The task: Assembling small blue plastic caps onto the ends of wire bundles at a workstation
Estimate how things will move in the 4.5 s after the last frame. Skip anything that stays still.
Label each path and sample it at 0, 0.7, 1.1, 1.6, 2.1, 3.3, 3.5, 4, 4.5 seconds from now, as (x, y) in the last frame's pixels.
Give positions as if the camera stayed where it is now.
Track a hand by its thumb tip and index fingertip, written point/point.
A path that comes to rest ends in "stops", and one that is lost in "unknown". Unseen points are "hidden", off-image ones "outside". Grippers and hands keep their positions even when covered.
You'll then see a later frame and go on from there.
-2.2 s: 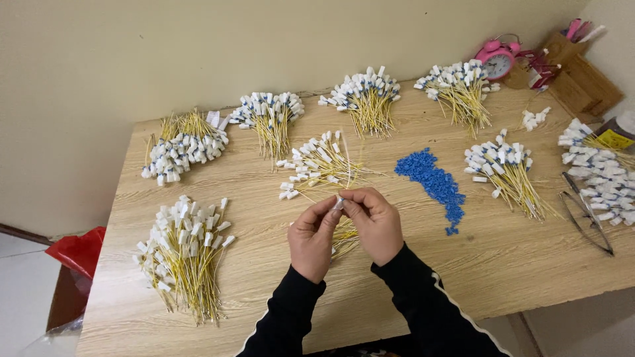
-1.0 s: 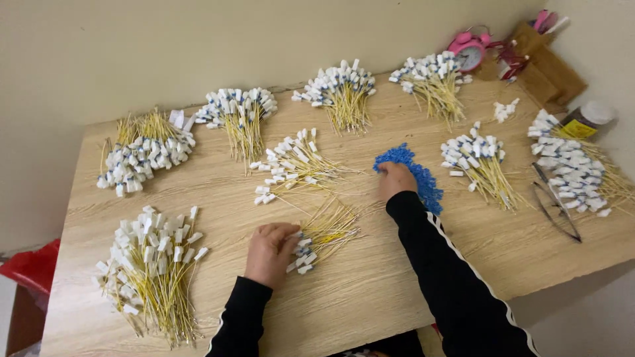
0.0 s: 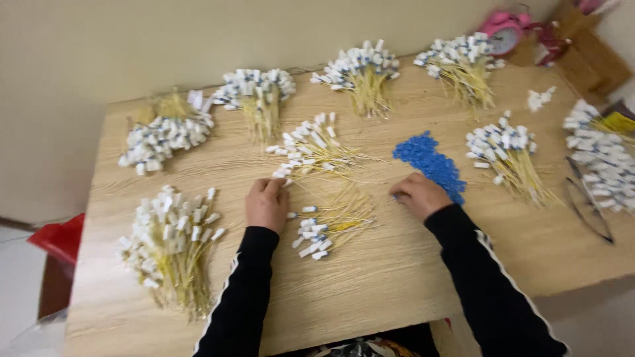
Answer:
yellow wire with white connector: hidden (297, 173) (299, 172) (331, 162) (342, 169) (331, 200) (331, 200) hidden hidden
small blue plastic cap: (394, 197) (395, 194) (362, 187) (326, 194) (332, 199) hidden hidden hidden hidden
left hand: (284, 192)/(284, 181) (288, 175)/(285, 164) (288, 180)/(285, 171) (323, 203)/(318, 190) (336, 214)/(331, 197) (297, 203)/(297, 189) (283, 190)/(280, 176) (284, 194)/(285, 182) (279, 189)/(277, 180)
right hand: (395, 199)/(390, 193) (396, 195)/(396, 191) (364, 192)/(363, 184) (329, 194)/(328, 189) (341, 203)/(337, 197) (400, 162)/(398, 158) (401, 165)/(400, 160) (396, 164)/(400, 162) (386, 188)/(385, 182)

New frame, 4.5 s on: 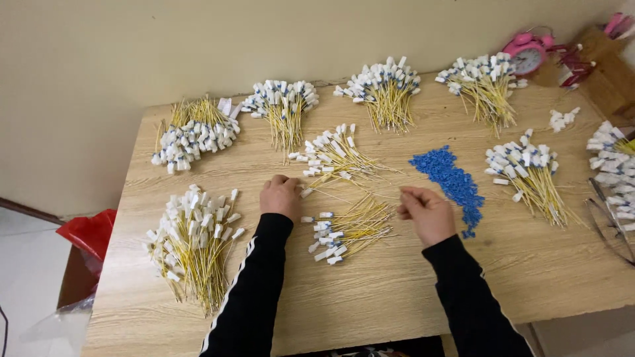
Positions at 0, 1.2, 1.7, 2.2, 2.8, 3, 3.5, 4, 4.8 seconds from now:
yellow wire with white connector: (312, 181) (367, 191) (361, 199) (363, 199) (352, 204) (348, 209) (346, 208) hidden hidden
yellow wire with white connector: hidden (318, 184) (318, 184) (318, 184) (318, 184) (318, 184) (318, 184) (317, 187) (320, 171)
small blue plastic cap: hidden (351, 208) (345, 206) (351, 204) (337, 212) (333, 214) (331, 213) hidden hidden
left hand: (299, 193)/(296, 184) (352, 220)/(350, 205) (343, 213)/(344, 201) (346, 209)/(347, 197) (335, 216)/(337, 208) (333, 225)/(335, 221) (305, 203)/(299, 188) (301, 199)/(299, 188) (301, 184)/(298, 177)
right hand: (403, 196)/(402, 190) (354, 213)/(354, 204) (351, 216)/(345, 202) (355, 212)/(350, 198) (398, 201)/(398, 189) (432, 189)/(430, 181) (431, 191)/(431, 185) (424, 189)/(426, 190) (407, 187)/(412, 183)

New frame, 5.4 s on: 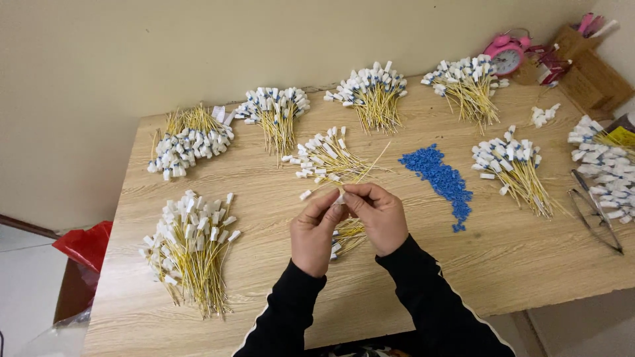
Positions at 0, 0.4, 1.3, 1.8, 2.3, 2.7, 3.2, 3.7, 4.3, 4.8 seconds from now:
yellow wire with white connector: (363, 174) (347, 192) (339, 210) (339, 210) hidden hidden hidden hidden hidden hidden
yellow wire with white connector: (323, 184) (323, 184) (323, 184) (323, 189) (337, 187) (371, 188) (360, 188) (369, 188) (339, 208) (335, 208)
small blue plastic cap: (343, 193) (342, 198) (325, 215) (325, 215) hidden hidden hidden hidden hidden hidden
small blue plastic cap: hidden hidden hidden hidden (371, 197) (354, 200) (346, 200) (344, 204) hidden hidden
left hand: (341, 206)/(337, 190) (339, 206)/(335, 194) (320, 224)/(320, 220) (309, 200)/(303, 193) (316, 195)/(320, 187) (337, 210)/(332, 196) (346, 211)/(340, 199) (345, 211)/(340, 200) (319, 214)/(319, 206) (290, 163)/(290, 152)
right hand: (343, 195)/(343, 187) (346, 205)/(341, 192) (416, 174)/(421, 171) (413, 176)/(419, 178) (373, 197)/(370, 191) (357, 202)/(356, 195) (352, 203)/(348, 197) (350, 214)/(345, 201) (401, 170)/(405, 168) (407, 179)/(407, 176)

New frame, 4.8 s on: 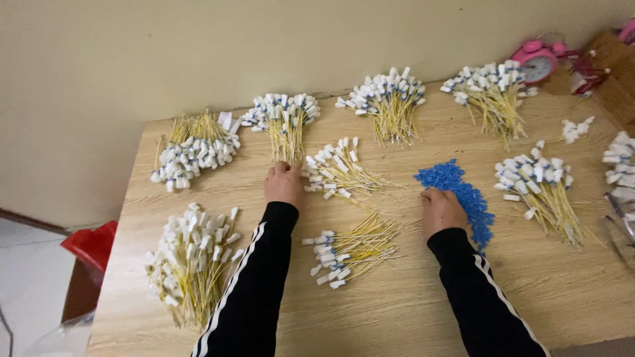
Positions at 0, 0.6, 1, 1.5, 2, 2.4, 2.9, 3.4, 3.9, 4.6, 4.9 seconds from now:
yellow wire with white connector: (310, 174) (313, 182) (352, 198) (375, 201) (373, 210) (380, 211) (355, 234) hidden hidden hidden hidden
yellow wire with white connector: hidden hidden hidden hidden hidden hidden hidden (330, 192) (334, 196) (370, 199) (378, 201)
small blue plastic cap: hidden hidden hidden hidden hidden hidden hidden hidden hidden (368, 217) (353, 226)
left hand: (299, 179)/(300, 168) (296, 183)/(293, 177) (326, 202)/(329, 190) (357, 243)/(350, 223) (356, 241)/(353, 232) (353, 233)/(349, 224) (335, 246)/(340, 241) (315, 197)/(314, 188) (313, 210)/(312, 201) (347, 226)/(345, 216) (351, 238)/(349, 225)
right hand: (425, 199)/(426, 195) (428, 200)/(433, 199) (398, 216)/(398, 206) (364, 232)/(362, 225) (368, 243)/(362, 231) (371, 236)/(367, 224) (425, 187)/(430, 182) (426, 191)/(428, 190) (412, 183)/(415, 180) (369, 225)/(373, 214) (356, 230)/(355, 223)

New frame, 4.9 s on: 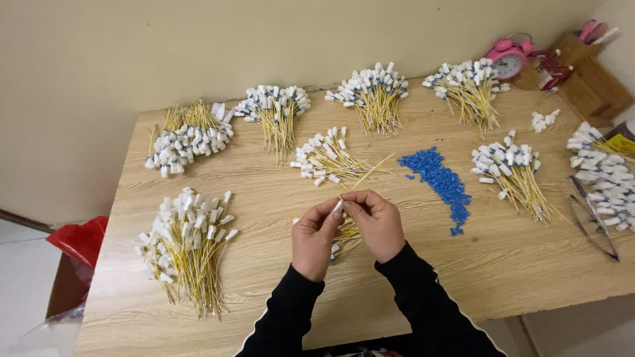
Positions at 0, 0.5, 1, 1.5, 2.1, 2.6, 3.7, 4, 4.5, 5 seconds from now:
yellow wire with white connector: (364, 178) (366, 182) (365, 182) (365, 187) (360, 198) (341, 211) hidden hidden hidden hidden
yellow wire with white connector: hidden hidden hidden hidden hidden hidden (315, 180) (318, 191) (344, 199) (346, 210)
small blue plastic cap: hidden hidden hidden hidden hidden (410, 175) (371, 193) (360, 203) (361, 208) (361, 208)
left hand: (340, 211)/(338, 201) (344, 215)/(342, 201) (348, 214)/(348, 201) (341, 212)/(341, 202) (341, 212)/(342, 203) (319, 215)/(322, 204) (300, 188)/(300, 181) (300, 197)/(298, 187) (329, 210)/(327, 197) (334, 214)/(332, 203)
right hand: (344, 203)/(343, 197) (349, 207)/(347, 199) (351, 206)/(348, 199) (350, 210)/(343, 201) (350, 217)/(346, 203) (411, 178)/(414, 171) (375, 195)/(370, 185) (366, 207)/(361, 198) (367, 211)/(360, 204) (366, 212)/(358, 204)

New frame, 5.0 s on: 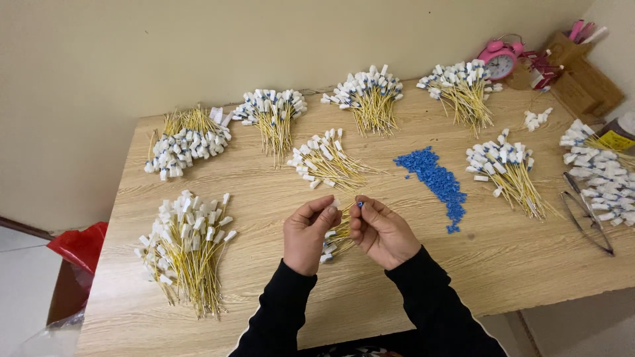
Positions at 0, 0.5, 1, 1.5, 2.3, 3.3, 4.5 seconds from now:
yellow wire with white connector: (345, 205) (344, 207) (346, 206) (345, 206) (349, 198) (359, 188) (353, 194)
small blue plastic cap: (359, 203) (355, 204) (357, 205) (351, 208) (348, 206) stops
right hand: (364, 207)/(356, 199) (361, 207)/(353, 200) (362, 205)/(355, 202) (351, 213)/(352, 201) (349, 211)/(350, 202) (353, 205)/(350, 197) (349, 210)/(345, 200)

